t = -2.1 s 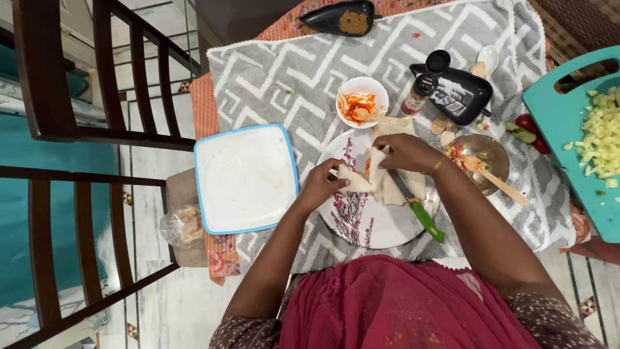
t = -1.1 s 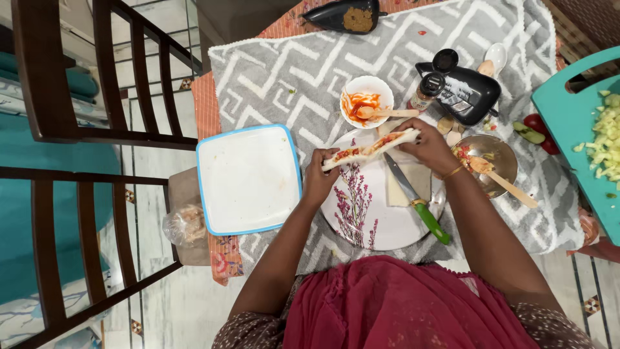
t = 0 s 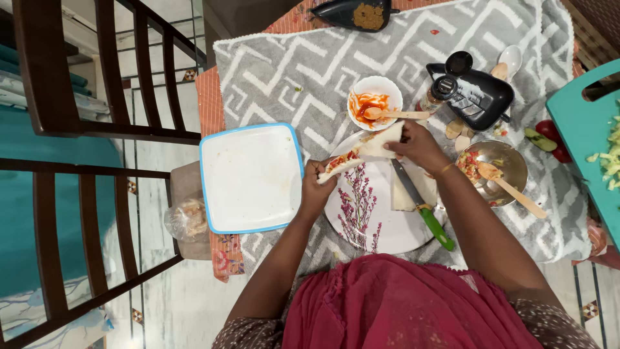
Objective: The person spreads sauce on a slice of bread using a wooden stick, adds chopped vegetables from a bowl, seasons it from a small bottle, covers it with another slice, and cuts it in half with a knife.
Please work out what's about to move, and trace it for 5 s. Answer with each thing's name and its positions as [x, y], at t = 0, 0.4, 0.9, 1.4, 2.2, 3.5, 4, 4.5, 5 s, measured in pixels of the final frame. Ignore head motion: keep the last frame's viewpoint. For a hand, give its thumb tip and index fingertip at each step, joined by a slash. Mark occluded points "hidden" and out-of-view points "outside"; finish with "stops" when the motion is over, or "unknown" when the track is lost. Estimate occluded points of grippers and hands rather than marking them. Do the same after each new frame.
triangular sandwich half: [340, 165] [344, 163] [360, 162] [368, 157] [360, 155] [355, 152] [354, 149] [361, 138] [350, 142]
triangular sandwich half: [382, 142] [382, 145] [388, 132] [388, 132] [388, 132] [400, 137] [394, 163] [382, 171] [374, 160]
left hand: [337, 176]/[322, 172] [340, 173]/[325, 169] [351, 175]/[338, 168] [361, 170]/[357, 145] [351, 167]/[346, 152] [351, 165]/[344, 149] [350, 165]/[343, 145] [356, 162]/[374, 144] [345, 160]/[342, 141]
right hand: [385, 145]/[389, 135] [378, 165]/[388, 134] [365, 171]/[366, 142] [378, 163]/[379, 144] [366, 164]/[368, 148] [404, 143]/[410, 131] [402, 168]/[400, 156] [391, 174]/[386, 162] [380, 165]/[378, 152]

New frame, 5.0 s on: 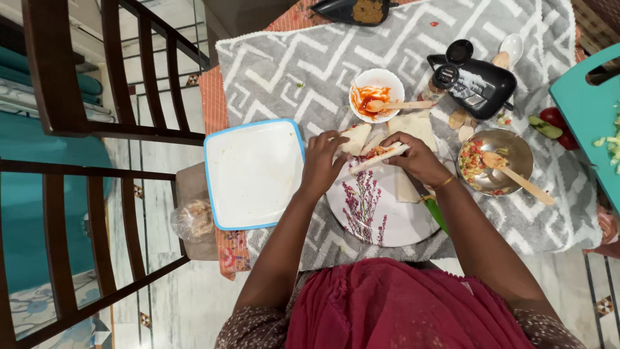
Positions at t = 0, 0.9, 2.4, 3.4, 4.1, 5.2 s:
triangular sandwich half: [380, 156] [369, 166] [367, 153] [369, 149] stops
left hand: [350, 157]/[347, 138] [345, 152]/[337, 138] [357, 169]/[347, 141] [355, 158]/[347, 135] [341, 147]/[343, 134] [336, 141]/[338, 134]
right hand: [386, 162]/[383, 148] [380, 170]/[379, 154] [370, 160]/[380, 126] [362, 165]/[385, 131] [369, 167]/[390, 133] [374, 165]/[384, 133]

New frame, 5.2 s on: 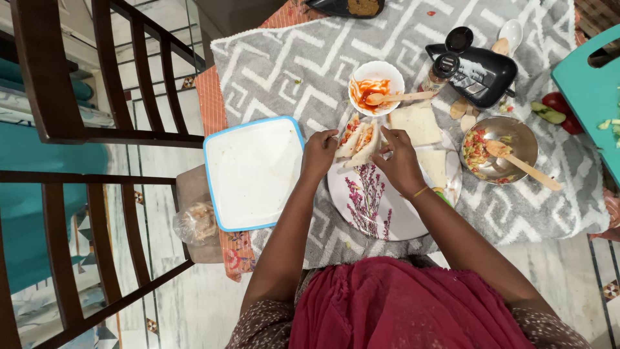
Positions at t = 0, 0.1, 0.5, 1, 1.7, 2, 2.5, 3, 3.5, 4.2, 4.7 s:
triangular sandwich half: [349, 136] [349, 135] [353, 131] [353, 131] [353, 131] [353, 133] [362, 132] [366, 129] [351, 135] stops
triangular sandwich half: [365, 144] [366, 144] [379, 140] stops
green-handled knife: [438, 192] [438, 192] [438, 192] [424, 175] [408, 192] [408, 190] [411, 178] [417, 177] [412, 190] stops
wooden spoon with sauce stains: [400, 97] [400, 97] [400, 97] [400, 97] [400, 97] [400, 97] [400, 97] [400, 97] [400, 97] [398, 90] [404, 81]
left hand: [333, 138]/[335, 131] [333, 138]/[335, 131] [344, 134]/[340, 123] [372, 154]/[350, 116] [338, 143]/[327, 128] [365, 152]/[338, 125] [371, 155]/[350, 125] [371, 155]/[358, 142] [343, 139]/[340, 133] [335, 110]/[334, 103] [353, 103]/[350, 94]
right hand: [372, 160]/[381, 127] [375, 157]/[382, 127] [447, 130]/[445, 120] [412, 175]/[422, 167] [397, 177]/[405, 172] [394, 172]/[402, 170] [400, 168]/[410, 166] [403, 163]/[417, 155] [416, 122]/[413, 110] [415, 100]/[408, 91] [418, 105]/[411, 88]

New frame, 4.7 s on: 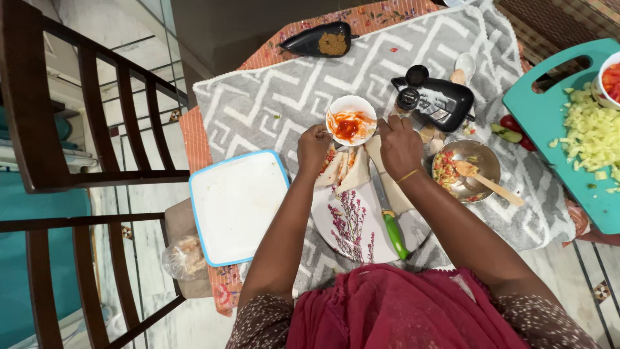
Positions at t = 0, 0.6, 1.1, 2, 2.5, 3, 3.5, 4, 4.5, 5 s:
wooden spoon with sauce stains: [370, 121] [371, 131] [382, 144] [382, 144] [369, 142] [371, 131] [365, 141] [356, 139] [336, 163] [340, 146]
square white bread slice: [375, 152] [375, 152] [375, 152] [366, 167] [308, 143] [308, 143] [300, 142] [301, 143] [313, 146] [317, 144]
left hand: [330, 135]/[326, 127] [325, 140]/[319, 126] [341, 152]/[339, 142] [345, 155]/[353, 148] [295, 140]/[301, 131] [269, 136]/[303, 125] [259, 138]/[294, 125] [264, 138]/[297, 124] [282, 139]/[316, 128] [290, 135]/[321, 123]
right hand: [389, 137]/[381, 121] [408, 141]/[405, 132] [396, 153]/[410, 149] [381, 157]/[386, 157] [389, 134]/[401, 128] [388, 132]/[388, 130] [379, 142]/[379, 139] [386, 140]/[382, 138] [361, 150]/[360, 148] [368, 145]/[364, 146]

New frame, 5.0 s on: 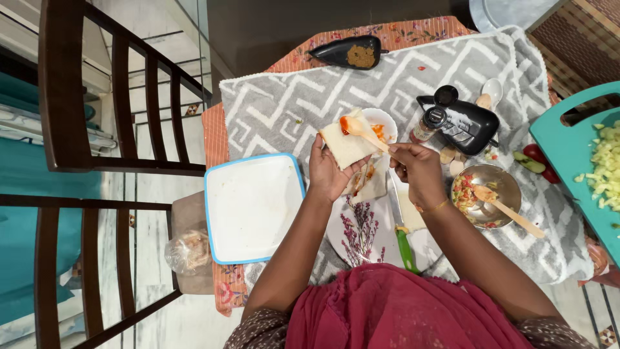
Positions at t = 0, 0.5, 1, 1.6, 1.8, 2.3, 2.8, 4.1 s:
wooden spoon with sauce stains: [374, 141] [370, 145] [374, 155] [380, 133] [376, 146] [375, 140] [382, 146] [366, 144]
left hand: [318, 134]/[348, 126] [319, 134]/[348, 126] [310, 133]/[338, 123] [308, 135]/[339, 125] [307, 134]/[337, 123] [309, 134]/[340, 127] [303, 137]/[337, 128] [316, 139]/[346, 129]
right hand: [392, 151]/[388, 151] [390, 155]/[387, 154] [399, 157]/[396, 154] [403, 145]/[399, 141] [397, 153]/[394, 151] [401, 153]/[400, 152] [414, 154]/[410, 152] [383, 155]/[377, 145]

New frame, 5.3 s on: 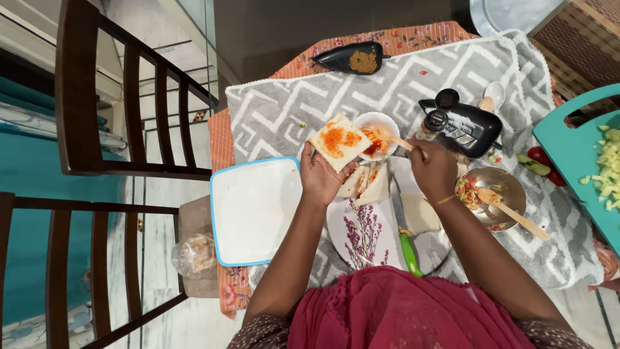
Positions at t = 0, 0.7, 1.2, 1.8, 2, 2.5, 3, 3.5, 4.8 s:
square white bread slice: [339, 142] [370, 153] [426, 175] [428, 184] stops
wooden spoon with vegetable bits: [512, 214] [511, 200] [510, 192] [514, 202] [506, 208] [491, 214] [482, 214] [477, 208] [470, 201]
left hand: [305, 140]/[335, 128] [337, 146]/[365, 139] [395, 157]/[423, 158] [405, 165]/[426, 170] [409, 166]/[431, 172] [410, 168]/[433, 174] [407, 169]/[432, 175] [403, 171]/[430, 175] [403, 172]/[430, 174]
right hand: [414, 147]/[410, 139] [471, 158]/[473, 157] [515, 205]/[515, 195] [500, 214]/[500, 204] [491, 221]/[490, 210] [486, 225]/[483, 218] [481, 229]/[475, 220] [472, 222]/[473, 211] [467, 222]/[468, 209]

